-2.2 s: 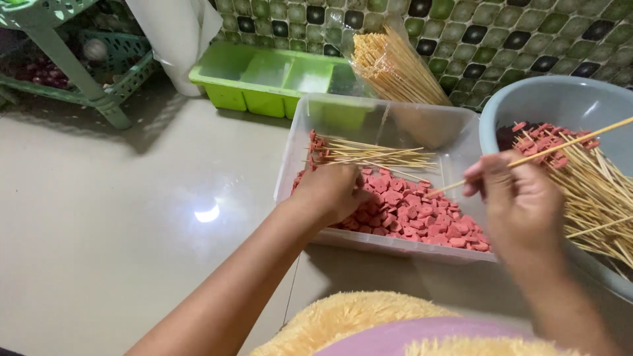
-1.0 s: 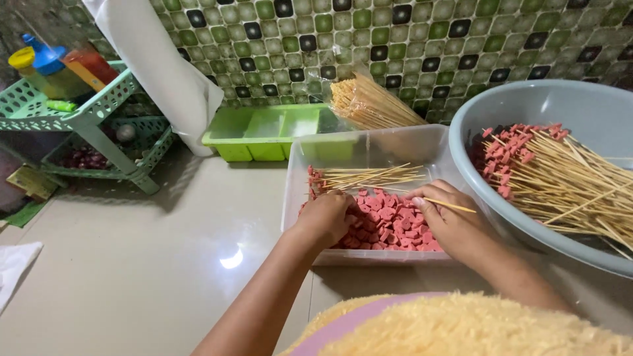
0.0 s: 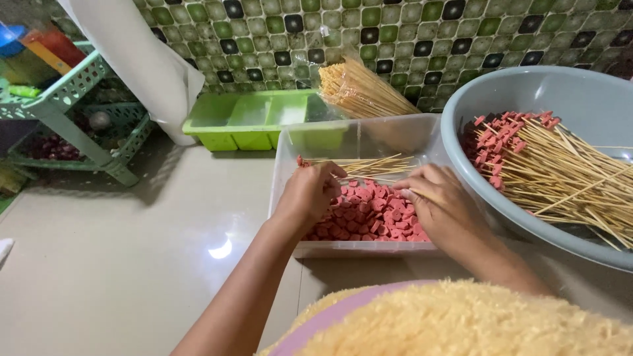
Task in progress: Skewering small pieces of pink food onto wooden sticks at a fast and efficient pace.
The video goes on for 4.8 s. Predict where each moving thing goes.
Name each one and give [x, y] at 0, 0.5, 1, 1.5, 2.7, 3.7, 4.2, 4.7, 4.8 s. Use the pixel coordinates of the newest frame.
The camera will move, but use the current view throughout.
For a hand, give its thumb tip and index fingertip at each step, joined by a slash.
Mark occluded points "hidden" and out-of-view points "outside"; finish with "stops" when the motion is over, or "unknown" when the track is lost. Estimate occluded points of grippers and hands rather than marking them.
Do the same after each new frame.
wooden skewer: [398, 188] [515, 115] [388, 181] [388, 183] [378, 190] stops
pink food slice: hidden [331, 179] [340, 159] [336, 165] hidden hidden hidden hidden hidden
left hand: [332, 193]/[342, 179] [331, 185]/[342, 176] [337, 160]/[330, 147] [337, 168]/[332, 151] [334, 185]/[329, 169] [332, 186]/[332, 170] [337, 186]/[333, 167] [337, 178]/[331, 161] [340, 171]/[331, 156]
right hand: [404, 189]/[393, 190] [475, 129]/[454, 137] [419, 201]/[396, 180] [425, 202]/[399, 187] [433, 127]/[420, 123] unknown

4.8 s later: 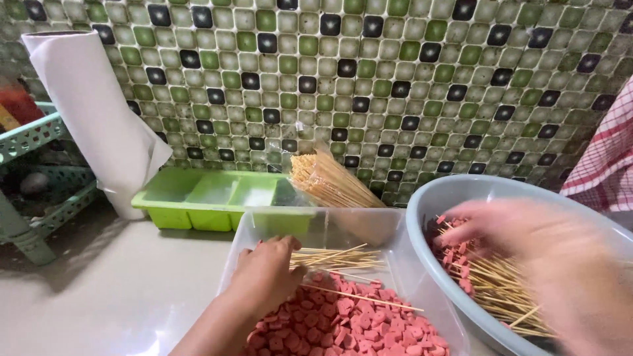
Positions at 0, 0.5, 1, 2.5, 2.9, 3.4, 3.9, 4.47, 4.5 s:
left hand: [305, 267]/[296, 248] [284, 180]/[298, 170] [286, 177]/[282, 183] [321, 201]/[304, 172] [304, 174]/[294, 182] [292, 183]/[298, 189] [298, 166]/[281, 175] [255, 110]/[259, 112] [249, 108]/[252, 111]
right hand: [469, 211]/[433, 220] [363, 302]/[355, 302] [367, 303]/[366, 319] [355, 308]/[352, 312] [362, 296]/[355, 310] [364, 298]/[358, 308] [366, 301]/[361, 314] [366, 302]/[358, 306] [363, 300]/[358, 305]

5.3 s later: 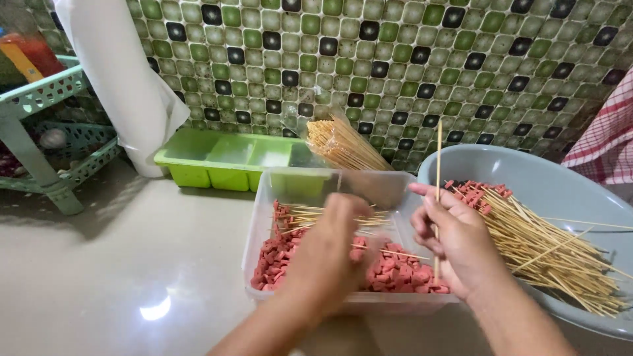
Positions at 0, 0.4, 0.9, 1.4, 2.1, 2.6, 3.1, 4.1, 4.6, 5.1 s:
wooden skewer: [437, 200] [376, 233] [373, 235] [367, 230] [369, 227] [366, 231] [364, 230] hidden hidden hidden
left hand: [382, 240]/[367, 216] [316, 257]/[314, 245] [312, 243]/[311, 239] [305, 212]/[305, 195] [315, 201]/[312, 191] [316, 203]/[310, 191] [316, 208]/[313, 194] [319, 220]/[320, 224] [302, 131]/[309, 141] [305, 132]/[298, 142]
right hand: [423, 202]/[405, 193] [393, 244]/[371, 228] [394, 244]/[374, 234] [395, 244]/[373, 234] [400, 244]/[374, 231] [398, 245]/[373, 235] [399, 246]/[372, 234] [394, 241]/[380, 224] [386, 244]/[384, 217] [386, 245]/[382, 218]

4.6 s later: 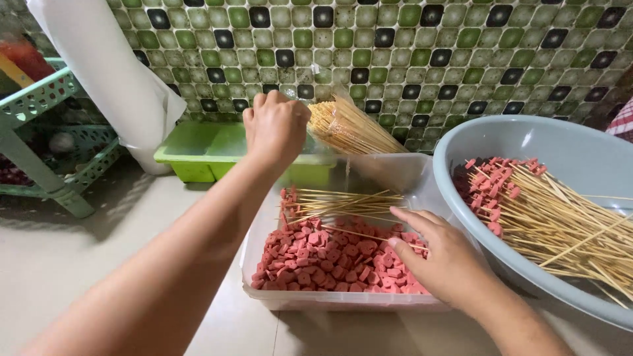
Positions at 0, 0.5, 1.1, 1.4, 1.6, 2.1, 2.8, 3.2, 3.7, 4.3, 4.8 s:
wooden skewer: hidden [311, 132] [355, 173] [417, 238] [436, 227] [397, 216] [369, 210] [375, 210] [374, 214] [365, 220] [363, 216]
pink food slice: hidden hidden hidden hidden hidden hidden hidden hidden [306, 202] [308, 185] [311, 182]
left hand: [297, 118]/[305, 129] [303, 119]/[296, 130] [305, 133]/[313, 143] [424, 298]/[418, 301] [416, 280]/[384, 266] [335, 254]/[343, 250] [330, 233]/[339, 222] [345, 257]/[342, 234] [319, 215]/[323, 194] [307, 187]/[296, 171] [312, 186]/[297, 166]
right hand: [393, 241]/[392, 209] [392, 242]/[389, 211] [401, 218]/[401, 193] [422, 209]/[398, 210] [415, 220]/[395, 216] [413, 236]/[388, 217] [393, 233]/[374, 212] [394, 230]/[378, 210] [394, 232]/[377, 213] [389, 238]/[366, 219] [389, 237]/[369, 218]

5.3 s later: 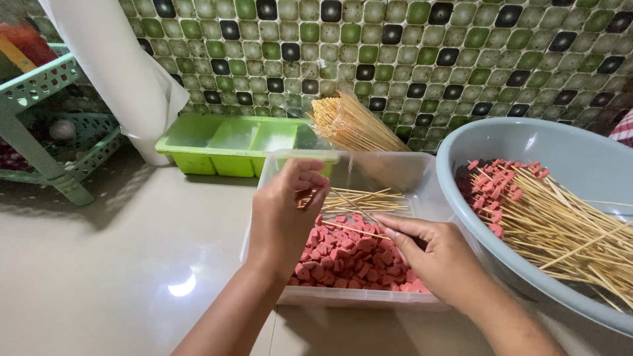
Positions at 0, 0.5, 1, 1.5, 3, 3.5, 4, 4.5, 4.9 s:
wooden skewer: hidden hidden hidden [314, 117] [397, 179] [361, 217] stops
left hand: [326, 194]/[321, 169] [321, 218]/[322, 219] [308, 123]/[316, 139] [288, 98]/[285, 83] [338, 258]/[348, 259] [312, 190]/[316, 198] [306, 187]/[306, 178] [316, 199]/[309, 178] [319, 207]/[320, 187]
right hand: [394, 234]/[374, 217] [388, 233]/[380, 212] [386, 233]/[379, 218] [384, 232]/[377, 216] [415, 207]/[397, 210] [388, 238]/[367, 217] stops

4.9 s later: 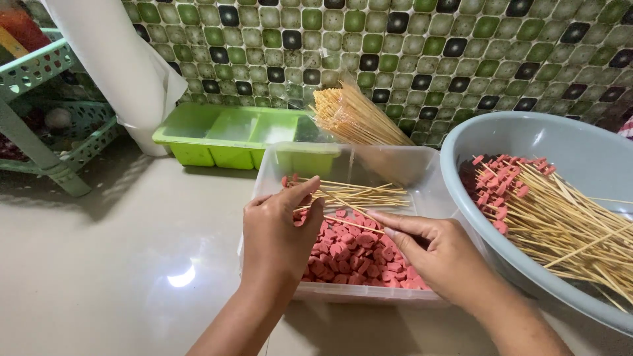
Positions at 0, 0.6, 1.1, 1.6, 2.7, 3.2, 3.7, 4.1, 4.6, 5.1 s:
wooden skewer: hidden hidden hidden [309, 104] [441, 163] [435, 169] [427, 173] [368, 190] stops
left hand: [318, 201]/[320, 181] [313, 198]/[320, 203] [292, 104]/[306, 111] [287, 80]/[285, 84] [358, 256]/[341, 270] [344, 259]/[348, 243] [355, 253]/[360, 239] [314, 156]/[311, 141] [314, 153]/[305, 130] [311, 172]/[321, 142]
right hand: [394, 233]/[370, 213] [392, 227]/[385, 194] [385, 235]/[373, 222] [383, 235]/[370, 224] [429, 197]/[410, 208] [426, 197]/[408, 210] [422, 201]/[403, 208] [407, 225]/[383, 193] stops

